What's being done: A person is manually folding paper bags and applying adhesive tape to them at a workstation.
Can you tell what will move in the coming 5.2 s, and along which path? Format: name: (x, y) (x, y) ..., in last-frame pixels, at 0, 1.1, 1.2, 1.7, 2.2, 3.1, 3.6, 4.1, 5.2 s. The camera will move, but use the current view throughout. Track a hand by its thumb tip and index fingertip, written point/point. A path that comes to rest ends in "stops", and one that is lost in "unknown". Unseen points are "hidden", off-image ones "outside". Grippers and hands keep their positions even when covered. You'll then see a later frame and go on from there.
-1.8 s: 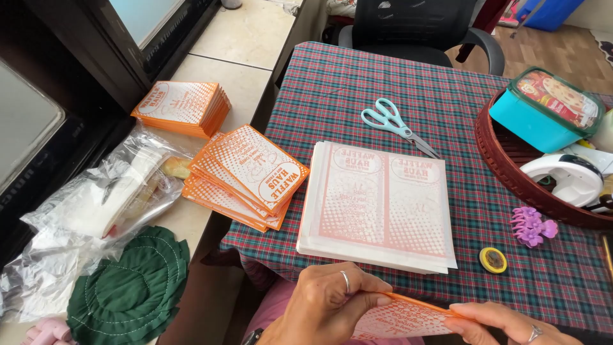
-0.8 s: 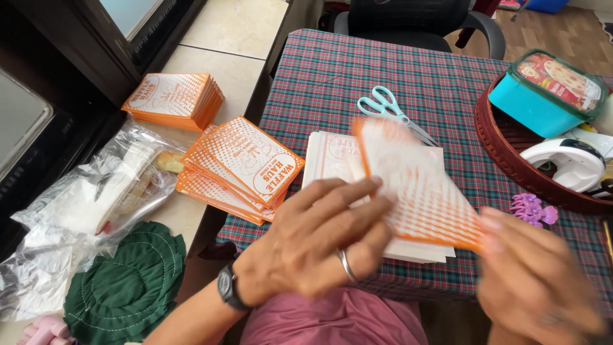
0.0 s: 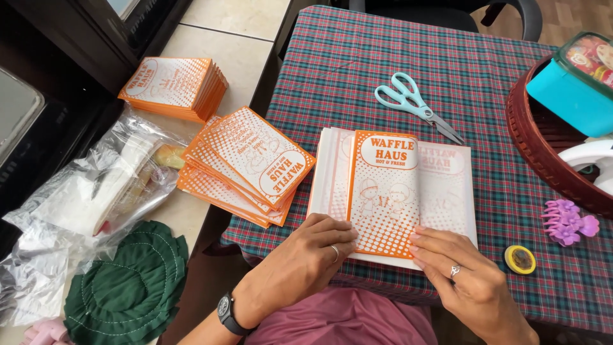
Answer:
small round yellow tape roll: (520, 260) (520, 260) (520, 260) (520, 260) (509, 239) (439, 252) (411, 212) (415, 153) (413, 191)
left hand: (354, 254)/(358, 248) (355, 240)/(362, 230) (350, 241)/(370, 216) (347, 237)/(365, 214) (349, 240)/(369, 211) (349, 235)/(363, 213) (349, 250)/(386, 248) (347, 245)/(388, 238) (349, 246)/(376, 246)
right hand: (417, 261)/(411, 247) (417, 261)/(410, 253) (417, 260)/(410, 250) (519, 248)/(533, 234) (500, 245)/(515, 225) (428, 255)/(435, 240) (398, 224)/(403, 201) (400, 165)/(404, 142) (399, 205)/(406, 188)

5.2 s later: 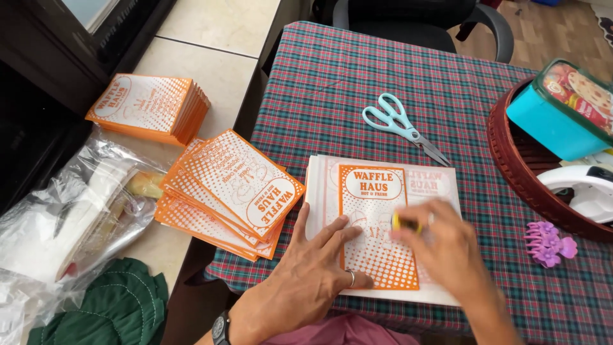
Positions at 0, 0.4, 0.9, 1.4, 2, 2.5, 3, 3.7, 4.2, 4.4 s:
folded orange and white paper bag: (376, 226) (373, 222) (376, 226) (376, 228) (368, 226) (340, 265) (242, 204) (224, 204) hidden hidden
small round yellow tape roll: (405, 223) (386, 234) (467, 278) (428, 289) (399, 212) hidden hidden hidden hidden hidden
bundle of folded orange paper bags: (230, 195) (230, 195) (230, 195) (230, 195) (230, 195) (230, 195) (230, 195) (223, 207) (217, 198) (232, 200)
left hand: (343, 285)/(370, 284) (344, 276)/(353, 243) (343, 273)/(357, 244) (343, 279)/(359, 250) (351, 286)/(357, 284) (327, 338)/(338, 317) (189, 201)/(152, 194) (210, 225)/(139, 225) (209, 238)/(125, 209) (234, 238)/(165, 200)
right hand: (392, 237)/(398, 219) (372, 246)/(381, 235) (451, 280)/(462, 260) (416, 298)/(422, 276) (391, 223)/(393, 202) unknown

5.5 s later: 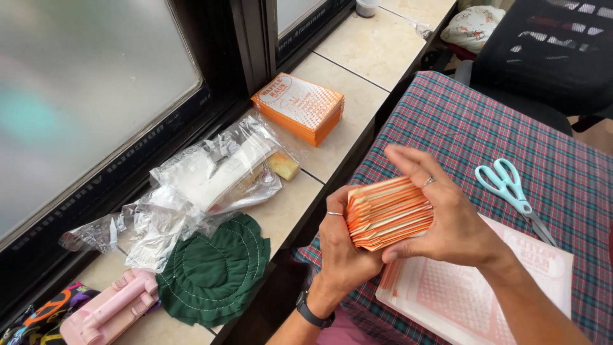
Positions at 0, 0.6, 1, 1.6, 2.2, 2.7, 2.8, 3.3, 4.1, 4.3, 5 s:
bundle of folded orange paper bags: (389, 213) (392, 235) (381, 239) (393, 228) (378, 213) (369, 212) (369, 210) (364, 204) (379, 207) (376, 219) (328, 82)
left hand: (401, 238)/(359, 190) (396, 263)/(377, 216) (381, 265)/(357, 215) (351, 241)/(351, 230) (312, 224)/(331, 224) (349, 242)/(335, 215) (347, 241)/(332, 212) (355, 242)/(330, 214) (356, 230)/(368, 215) (351, 233)/(363, 219) (314, 78)/(315, 90)
right hand: (385, 260)/(392, 150) (385, 245)/(391, 229) (378, 249)/(380, 234) (409, 252)/(402, 198) (428, 237)/(412, 230) (430, 236)/(403, 229) (419, 238)/(422, 195) (426, 229)/(412, 200) (438, 213)/(430, 190) (438, 210)/(425, 185) (378, 102)/(386, 94)

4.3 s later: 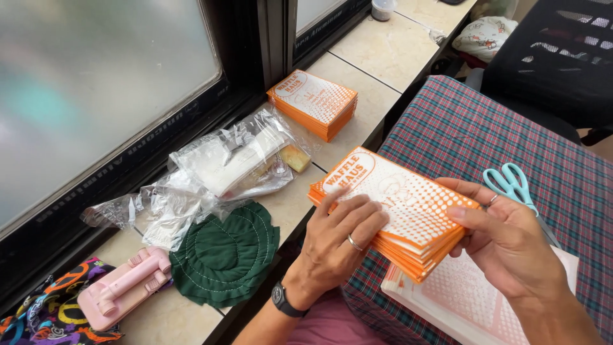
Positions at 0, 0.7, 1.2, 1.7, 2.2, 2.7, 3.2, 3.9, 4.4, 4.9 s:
bundle of folded orange paper bags: (395, 211) (347, 79) (324, 79) (322, 78) (324, 75) (326, 77) (335, 81) (335, 81) (335, 81) (316, 80)
left hand: (369, 224)/(381, 211) (335, 76)/(334, 88) (313, 87)/(308, 92) (307, 89)/(288, 96) (303, 79)/(287, 100) (312, 77)/(286, 98) (321, 84)/(288, 98) (427, 244)/(411, 203) (374, 167)/(346, 143) (279, 73)/(263, 93)
right hand: (453, 209)/(440, 185) (395, 102)/(402, 95) (358, 88)/(360, 87) (357, 87)/(357, 92) (356, 70)/(347, 88) (353, 71)/(346, 86) (370, 67)/(365, 76) (584, 333)/(576, 285) unknown

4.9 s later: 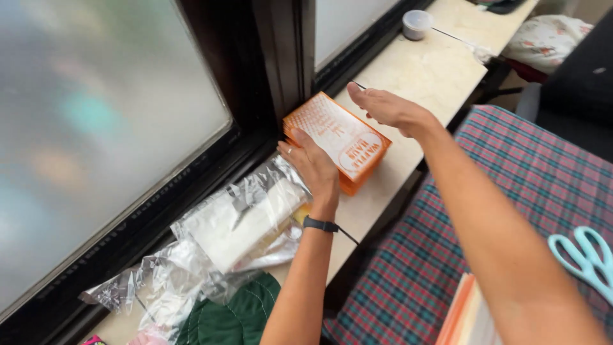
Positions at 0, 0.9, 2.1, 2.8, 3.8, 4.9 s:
bundle of folded orange paper bags: (337, 137) (341, 148) (408, 207) stops
left hand: (295, 133)/(280, 147) (316, 137)/(289, 149) outside outside outside outside
right hand: (352, 84)/(356, 102) (323, 98)/(338, 117) outside outside outside outside

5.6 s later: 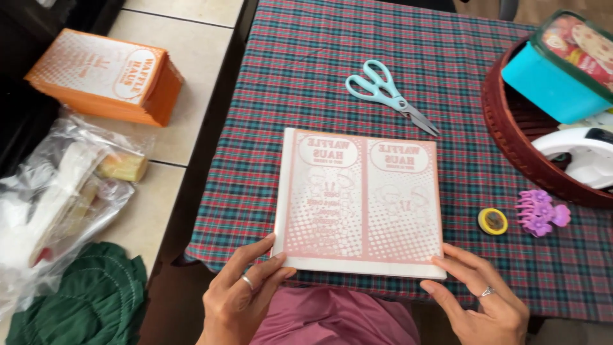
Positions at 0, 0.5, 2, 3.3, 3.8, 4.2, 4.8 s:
unfolded printed paper sheet: (362, 201) (362, 201) (365, 204) (367, 204) (381, 174) (417, 191) (374, 184)
left hand: (292, 272)/(283, 255) (292, 268)/(283, 253) (365, 265)/(358, 261) (363, 274)/(355, 265) (332, 191)/(329, 173) (345, 211)/(345, 207) (322, 186)/(295, 193)
right hand: (425, 276)/(435, 258) (432, 276)/(437, 259) (437, 269)/(440, 262) (444, 226)/(443, 214) (481, 227)/(505, 216) (445, 224)/(460, 212) (434, 225)/(442, 212)

